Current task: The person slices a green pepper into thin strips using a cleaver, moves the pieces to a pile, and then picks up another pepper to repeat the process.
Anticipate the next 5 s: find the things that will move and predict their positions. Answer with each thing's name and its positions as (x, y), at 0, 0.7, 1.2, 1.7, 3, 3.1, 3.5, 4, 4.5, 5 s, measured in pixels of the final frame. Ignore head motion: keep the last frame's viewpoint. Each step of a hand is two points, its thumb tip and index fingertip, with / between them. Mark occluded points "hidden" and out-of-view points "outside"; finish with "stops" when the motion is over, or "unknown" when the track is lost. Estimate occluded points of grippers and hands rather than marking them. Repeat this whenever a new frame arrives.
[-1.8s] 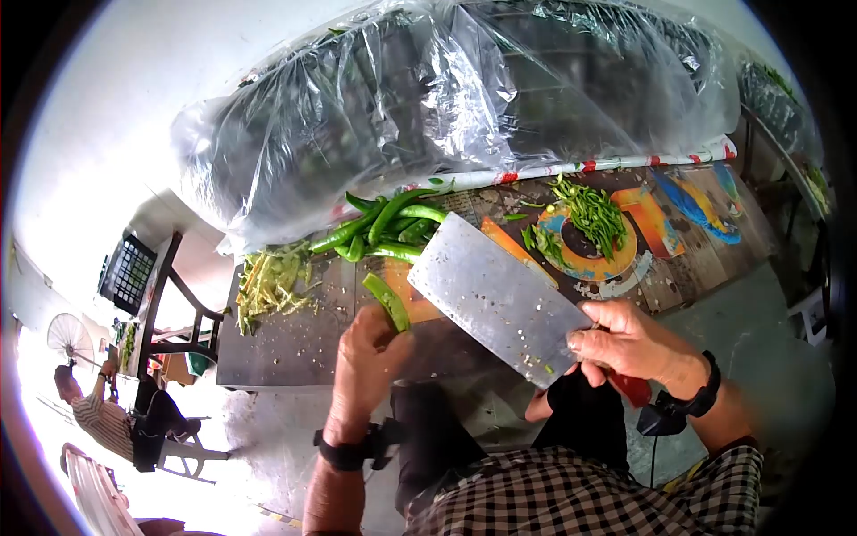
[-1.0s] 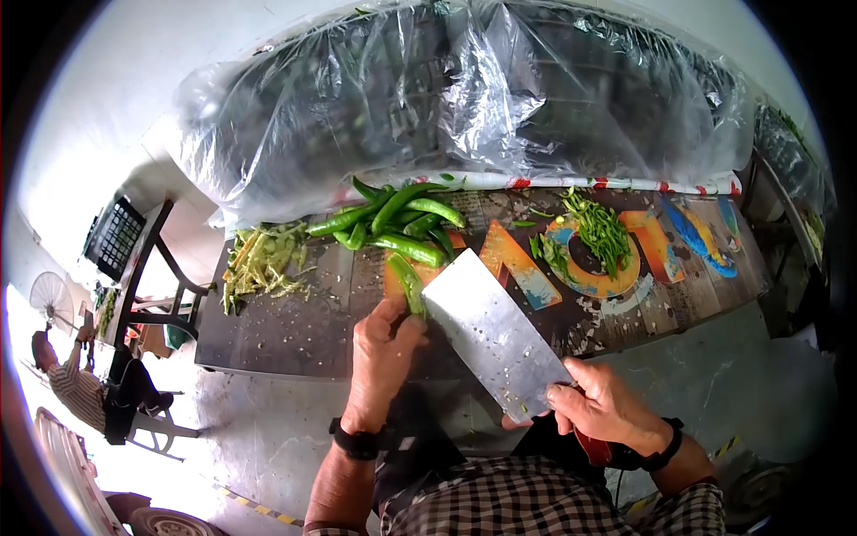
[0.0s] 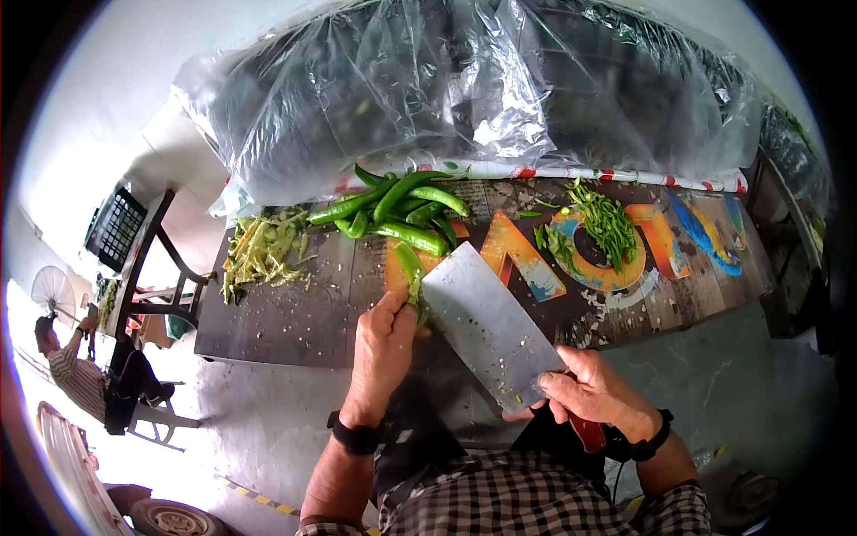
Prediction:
steel cleaver with red handle: (493, 327) (494, 342) (487, 349) (478, 343) (475, 342) (483, 336) (576, 283) (579, 277) (576, 259) (559, 265)
split green pepper half: (411, 275) (416, 275) (417, 272) (412, 261) (401, 309) (401, 309) (426, 291) (424, 299) (490, 290) (493, 306)
left hand: (408, 311)/(419, 288) (415, 315)/(420, 285) (412, 316)/(415, 282) (410, 316)/(414, 303) (301, 259)/(292, 229) (365, 314)/(357, 283) (389, 321)/(395, 293) (402, 324)/(408, 302) (476, 311)/(485, 286) (474, 333)/(489, 313)
right hand: (541, 379)/(523, 367) (540, 395)/(517, 375) (531, 394)/(511, 385) (526, 387)/(502, 378) (520, 387)/(506, 386) (528, 385)/(514, 384) (626, 352)/(615, 340) (626, 302)/(623, 306) (629, 299)/(631, 286) (618, 304)/(621, 289)

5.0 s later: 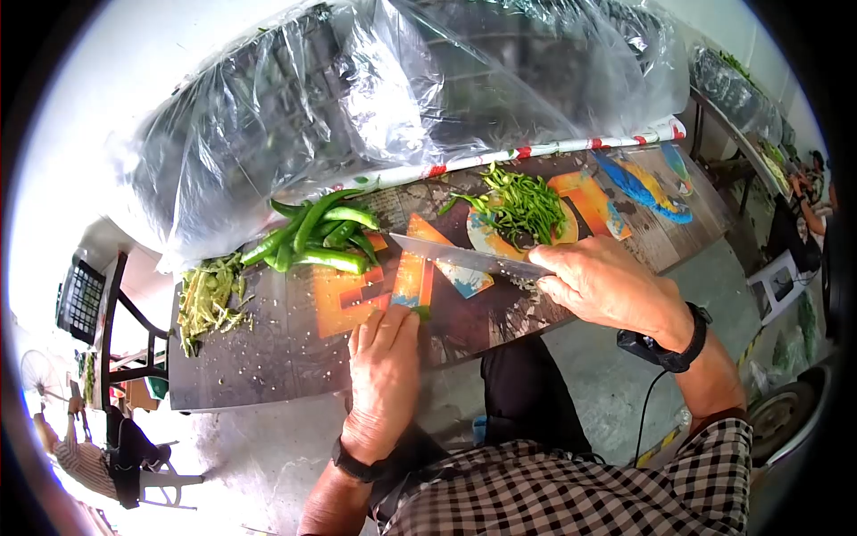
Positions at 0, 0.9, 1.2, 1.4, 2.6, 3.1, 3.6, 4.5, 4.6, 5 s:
steel cleaver with red handle: (474, 259) (409, 316) (401, 320) (368, 319) (388, 307) (414, 271) (399, 308) (355, 303) (362, 291) (415, 268)
right hand: (546, 285)/(547, 268) (492, 322)/(495, 313) (493, 326)/(491, 316) (458, 326)/(455, 318) (472, 323)/(478, 314) (495, 287)/(493, 276) (483, 325)/(490, 319) (429, 325)/(427, 312) (446, 311)/(444, 299) (497, 292)/(500, 284)

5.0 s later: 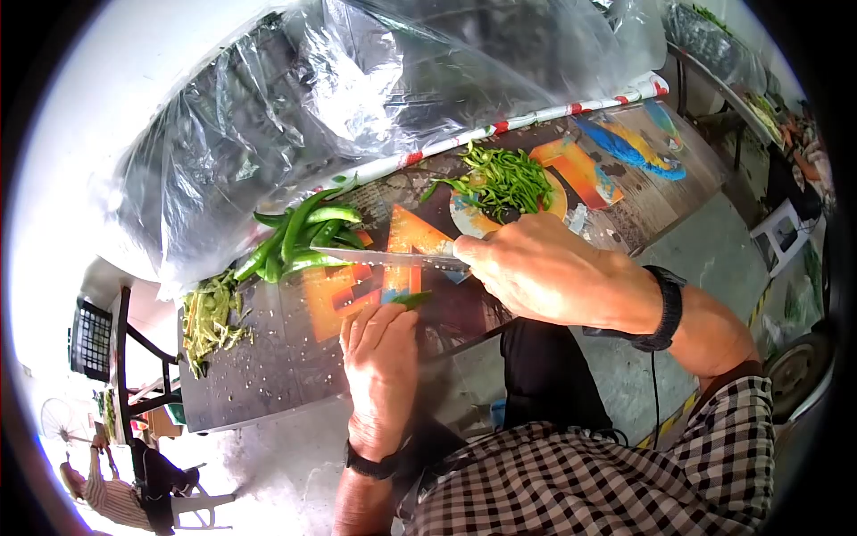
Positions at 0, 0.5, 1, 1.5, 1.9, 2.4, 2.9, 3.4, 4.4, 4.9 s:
steel cleaver with red handle: (395, 260) (390, 276) (381, 290) (332, 294) (390, 261) (376, 287) (371, 284) (386, 273) (349, 299) (382, 292)
split green pepper half: (408, 300) (406, 298) (406, 301) (407, 301) (407, 302) (407, 302) (404, 303) (402, 311) (392, 310) (400, 314)
left hand: (408, 330)/(412, 315) (404, 323)/(404, 309) (399, 325)/(404, 311) (401, 323)/(405, 311) (404, 328)/(407, 315) (402, 328)/(405, 313) (395, 331)/(401, 315) (391, 330)/(394, 321) stops
right hand: (483, 274)/(485, 265) (482, 284)/(481, 277) (474, 287)/(478, 282) (413, 289)/(411, 279) (475, 274)/(480, 263) (462, 284)/(467, 280) (459, 288)/(463, 279) (470, 283)/(474, 278) (445, 311)/(442, 300) (466, 299)/(473, 294)

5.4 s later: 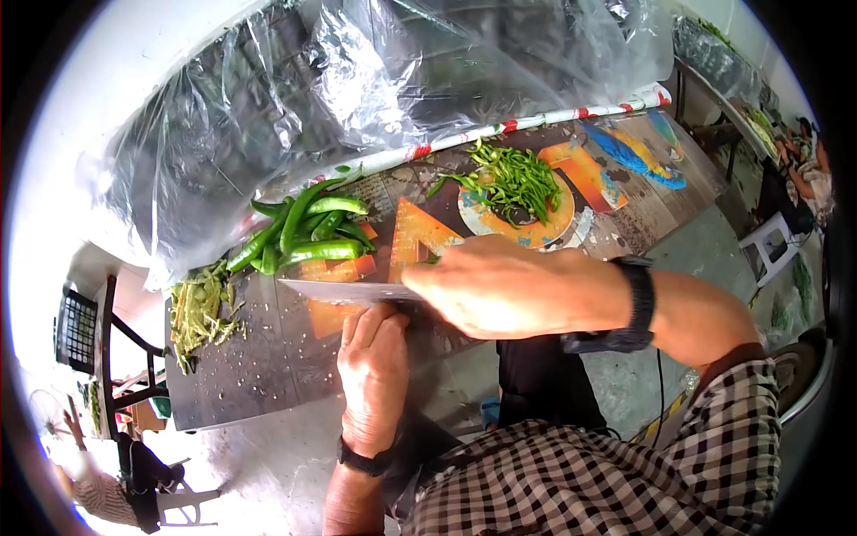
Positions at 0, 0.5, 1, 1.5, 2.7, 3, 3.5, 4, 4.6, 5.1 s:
steel cleaver with red handle: (355, 292) (410, 266) (390, 296) (373, 299) (376, 282) (399, 266) (378, 294) (370, 303) (334, 313) (407, 281)
left hand: (396, 331)/(403, 319) (385, 330)/(392, 318) (386, 345)/(394, 329) (383, 345)/(392, 328) (383, 336)/(392, 318) (386, 339)/(395, 321) (391, 345)/(398, 323) (386, 351)/(396, 326) (387, 347)/(398, 333) (378, 340)/(384, 326)
right hand: (439, 303)/(442, 292) (491, 277)/(497, 274) (476, 302)/(487, 300) (459, 313)/(466, 306) (463, 290)/(467, 283) (484, 276)/(489, 272) (465, 297)/(476, 296) (468, 305)/(472, 297) (428, 314)/(426, 304) (490, 290)/(500, 288)

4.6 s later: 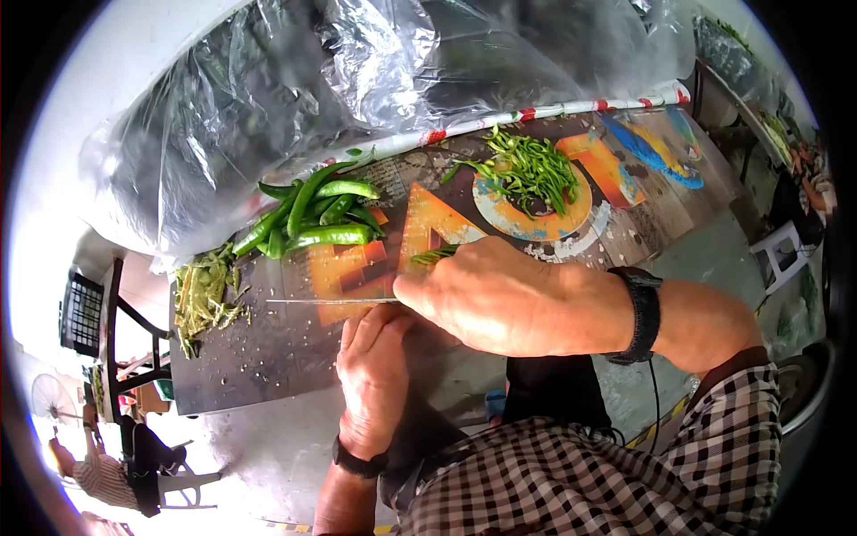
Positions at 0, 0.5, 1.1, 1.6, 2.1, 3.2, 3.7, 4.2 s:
steel cleaver with red handle: (340, 301) (418, 270) (397, 302) (380, 296) (399, 272) (399, 257) (389, 298) (335, 298)
left hand: (394, 337)/(406, 323) (386, 330)/(392, 316) (384, 328)/(389, 323) stops
right hand: (438, 306)/(437, 295) (505, 283)/(515, 281) (496, 324)/(505, 315) (466, 326)/(474, 318) (487, 295)/(494, 288) (486, 272)/(494, 273) (479, 306)/(487, 302) (422, 301)/(427, 293)

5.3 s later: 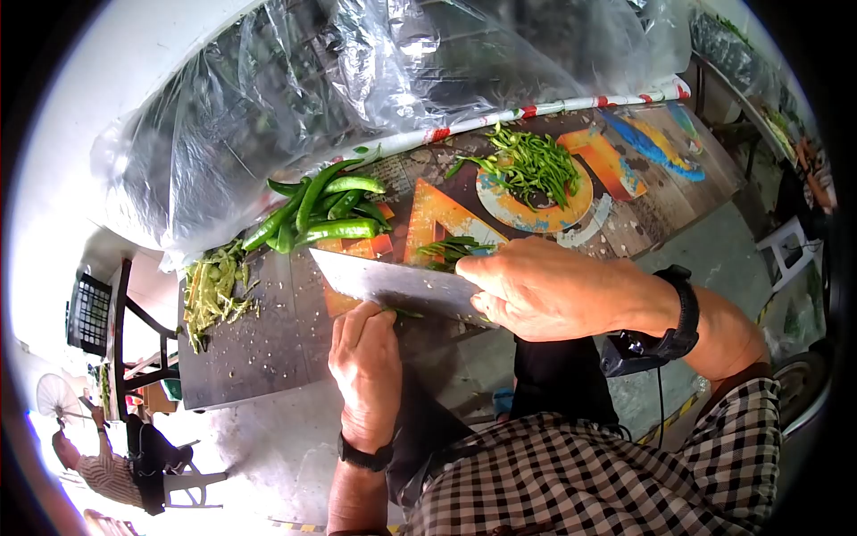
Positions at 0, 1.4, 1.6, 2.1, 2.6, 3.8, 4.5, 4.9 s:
steel cleaver with red handle: (402, 287) (392, 292) (397, 294) (350, 287) (392, 288) (530, 158) (478, 204) (490, 184)
split green pepper half: (406, 312) hidden (395, 325) (392, 324) (393, 325) hidden hidden hidden
small bunch of green pepper strips: (453, 249) (453, 249) (453, 249) (453, 249) (453, 249) (498, 203) hidden hidden
left hand: (385, 324)/(390, 317) (374, 317)/(373, 315) (374, 318)/(374, 318) (372, 320)/(371, 318) (327, 328)/(327, 317) (348, 323)/(350, 316) (294, 296)/(297, 287) (315, 208)/(305, 184)
right hand: (485, 304)/(500, 298) (474, 301)/(491, 294) (474, 308)/(487, 298) (426, 307)/(442, 290) (482, 309)/(494, 304) (573, 194)/(566, 194) (540, 239)/(529, 239) (552, 234)/(537, 228)

